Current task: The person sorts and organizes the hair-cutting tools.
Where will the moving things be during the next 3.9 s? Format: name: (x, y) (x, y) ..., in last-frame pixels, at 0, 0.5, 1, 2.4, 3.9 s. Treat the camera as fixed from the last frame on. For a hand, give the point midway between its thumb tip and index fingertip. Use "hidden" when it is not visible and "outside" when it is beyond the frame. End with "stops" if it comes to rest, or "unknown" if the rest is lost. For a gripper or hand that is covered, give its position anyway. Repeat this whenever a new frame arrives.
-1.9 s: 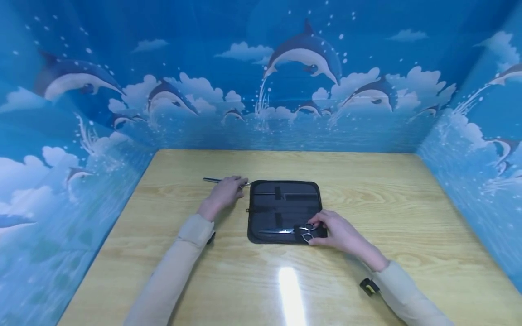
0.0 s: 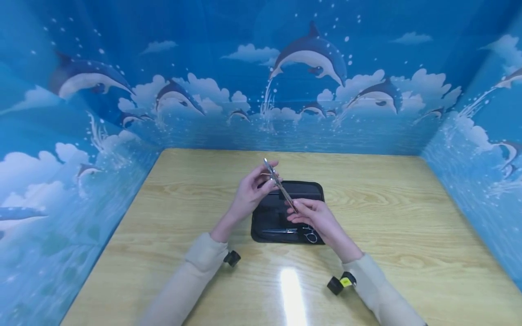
silver thinning scissors: (279, 185) (284, 191) (281, 209) (254, 215) (272, 218)
left hand: (275, 172) (273, 179) (266, 199) (237, 208) (249, 221)
right hand: (291, 201) (303, 200) (303, 208) (323, 206) (322, 205)

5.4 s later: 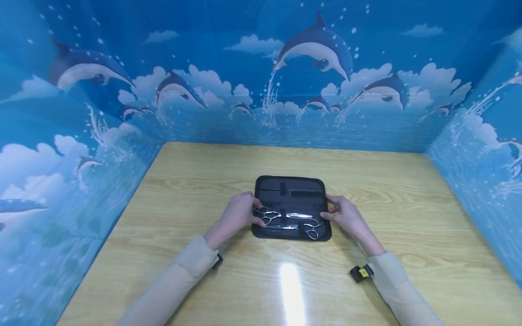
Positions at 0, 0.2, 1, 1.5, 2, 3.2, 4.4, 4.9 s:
left hand: (262, 218) (264, 218) (271, 217) (259, 189) (253, 186) (251, 179) (254, 208) (249, 195)
right hand: (324, 204) (324, 204) (324, 202) (328, 197) (328, 190) (330, 182) (312, 212) (306, 213)

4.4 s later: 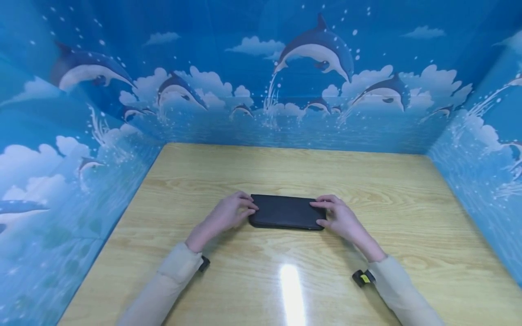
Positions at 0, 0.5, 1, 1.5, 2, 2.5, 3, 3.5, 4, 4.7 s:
left hand: (255, 209) (250, 196) (248, 197) (244, 202) (241, 210) (244, 222) (252, 229) (258, 231) (266, 231) (274, 232)
right hand: (313, 213) (307, 214) (303, 221) stops

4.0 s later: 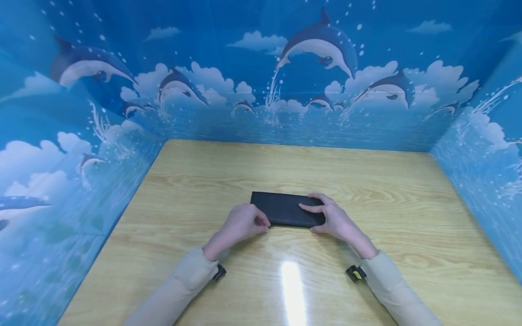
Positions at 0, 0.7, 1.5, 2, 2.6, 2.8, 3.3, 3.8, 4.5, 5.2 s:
left hand: (268, 229) (276, 230) (282, 230) (280, 229) (279, 204) (283, 208) stops

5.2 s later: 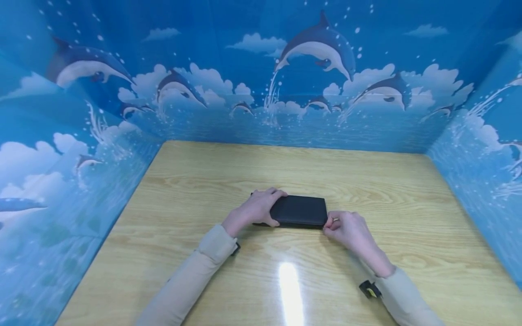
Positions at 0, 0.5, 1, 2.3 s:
right hand: (325, 231) (330, 227) (332, 220) (330, 200)

